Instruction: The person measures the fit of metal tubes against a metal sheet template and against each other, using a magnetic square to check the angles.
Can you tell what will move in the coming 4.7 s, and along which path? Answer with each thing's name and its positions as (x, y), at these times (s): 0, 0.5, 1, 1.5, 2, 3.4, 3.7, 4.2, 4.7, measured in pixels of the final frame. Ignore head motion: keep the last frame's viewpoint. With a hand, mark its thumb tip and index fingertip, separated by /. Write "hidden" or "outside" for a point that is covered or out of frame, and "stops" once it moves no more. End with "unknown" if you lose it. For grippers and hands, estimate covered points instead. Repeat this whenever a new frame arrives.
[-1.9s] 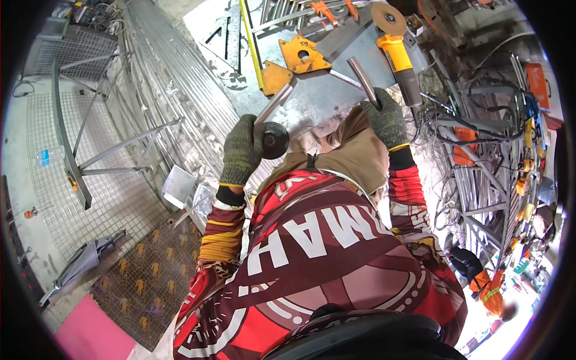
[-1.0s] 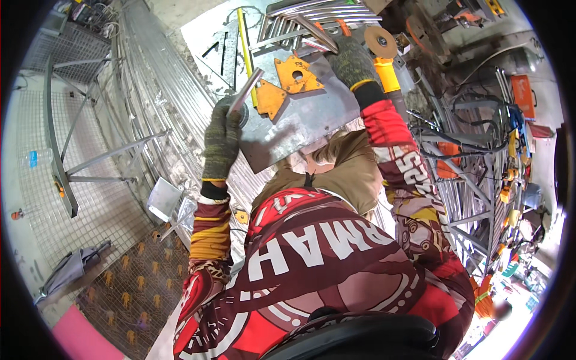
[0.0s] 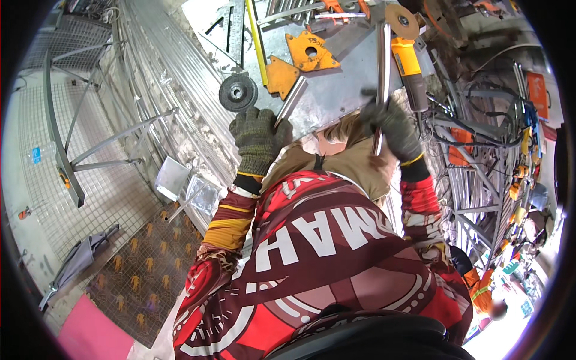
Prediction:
long curved steel tube: (383, 85) (357, 32) (297, 8) (259, 33) stops
right hand: (375, 99)/(369, 96) (360, 71)/(356, 63) (307, 27)/(305, 15) (363, 47)/(365, 43) (364, 56)/(366, 52) stops

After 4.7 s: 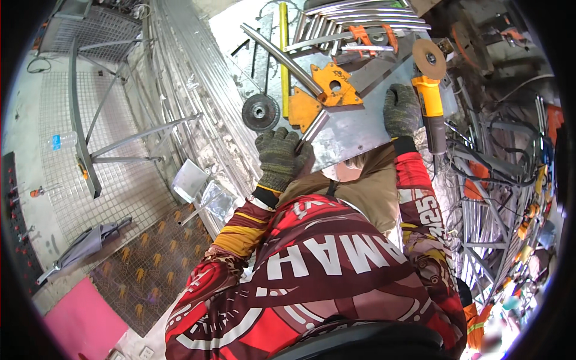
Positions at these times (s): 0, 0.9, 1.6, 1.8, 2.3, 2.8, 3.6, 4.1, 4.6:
left hand: (305, 146)/(296, 142) (304, 143)/(292, 144) (308, 139)/(295, 139) (307, 139)/(294, 139) (304, 145)/(290, 145) (305, 142)/(291, 143) (294, 137)/(280, 131) (291, 118)/(280, 99) (290, 116)/(281, 101)

